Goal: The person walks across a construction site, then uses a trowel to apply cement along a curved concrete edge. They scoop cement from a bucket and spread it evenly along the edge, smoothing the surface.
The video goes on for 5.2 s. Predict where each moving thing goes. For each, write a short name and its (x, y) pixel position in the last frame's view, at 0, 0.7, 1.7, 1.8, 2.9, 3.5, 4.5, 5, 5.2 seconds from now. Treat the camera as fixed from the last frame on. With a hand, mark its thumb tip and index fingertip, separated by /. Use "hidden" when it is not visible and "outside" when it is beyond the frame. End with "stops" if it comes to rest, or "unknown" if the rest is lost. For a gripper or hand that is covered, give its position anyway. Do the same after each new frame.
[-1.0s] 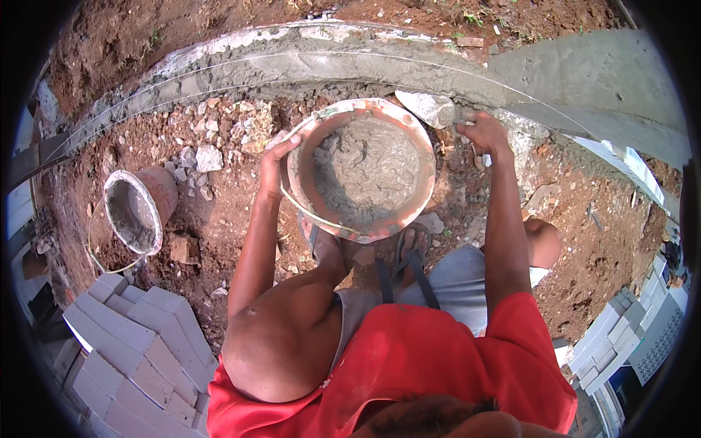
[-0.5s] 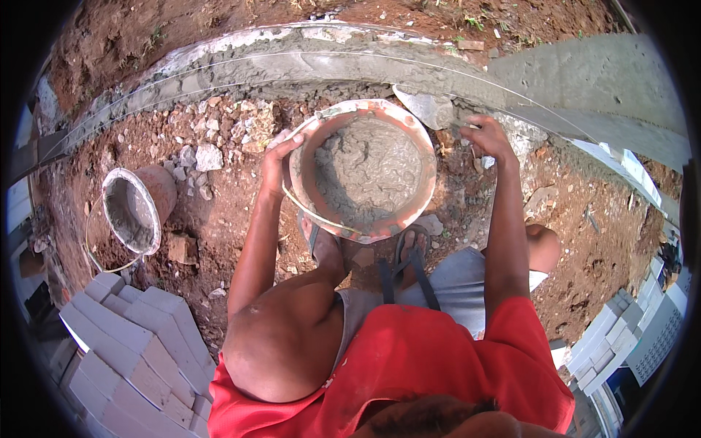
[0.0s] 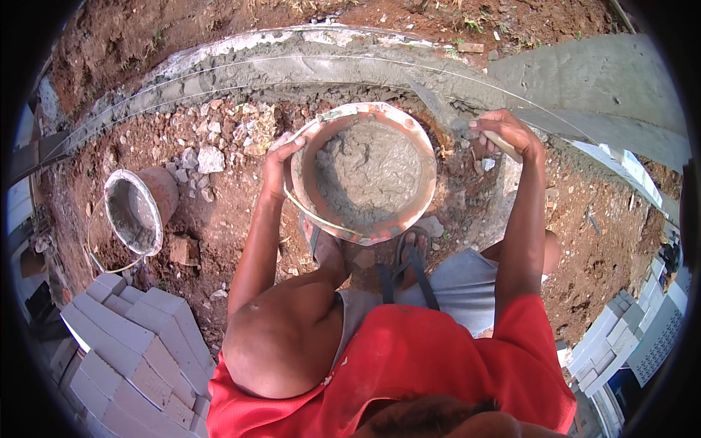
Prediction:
wooden-handled steel trowel: (449, 116) (405, 175) (453, 96) (435, 101) (409, 99) (492, 114) (427, 177) (432, 181) (497, 143)
left hand: (301, 139)/(304, 133) (322, 139)/(324, 130) (304, 141)/(307, 139) (302, 139)/(308, 133) (303, 135)/(305, 130) (303, 137)/(303, 135) (316, 133)/(320, 130) (307, 128)/(297, 134) (271, 105)/(263, 116)
right hand: (475, 127)/(478, 135) (421, 197)/(432, 187) (463, 132)/(472, 129) (448, 131)/(460, 129) (424, 112)/(424, 128) (499, 133)/(502, 150) (435, 208)/(448, 204) (433, 199)/(447, 200) (447, 187)/(447, 194)

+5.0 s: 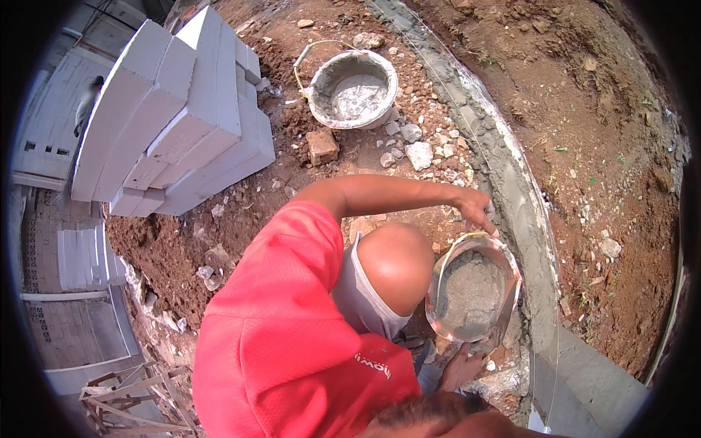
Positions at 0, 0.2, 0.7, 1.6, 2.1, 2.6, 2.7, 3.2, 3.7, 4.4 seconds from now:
orange bucket of cement: (473, 289) (473, 289) (473, 289) (454, 272) (453, 355) (447, 399) (448, 399) (458, 392) (458, 392) hidden
wooden-handled steel trowel: (484, 334) (533, 354) (502, 348) (479, 342) (454, 428) outside outside (490, 434) (552, 387) (519, 254)
white-rimmed cement-crusted bucket: (354, 91) (354, 91) (354, 91) (354, 91) (354, 91) (354, 91) (354, 91) (354, 91) (352, 95) (367, 178)
left hand: (492, 238)/(477, 229) (498, 206)/(485, 200) (440, 128)/(438, 123) (483, 255)/(479, 232) (505, 358)/(501, 341) (490, 391)/(484, 381) (485, 385)/(482, 374) (492, 236)/(488, 232) (334, 106)/(339, 117) (348, 219)/(351, 221)
right hand: (475, 341)/(473, 350) (493, 344)/(482, 348) (468, 345)/(463, 352) (467, 327)/(446, 332) (453, 411)/(446, 402) (435, 435)/(430, 428) (446, 437)/(440, 432) (487, 411)/(474, 407) (533, 360)/(522, 363) (479, 274)/(479, 281)

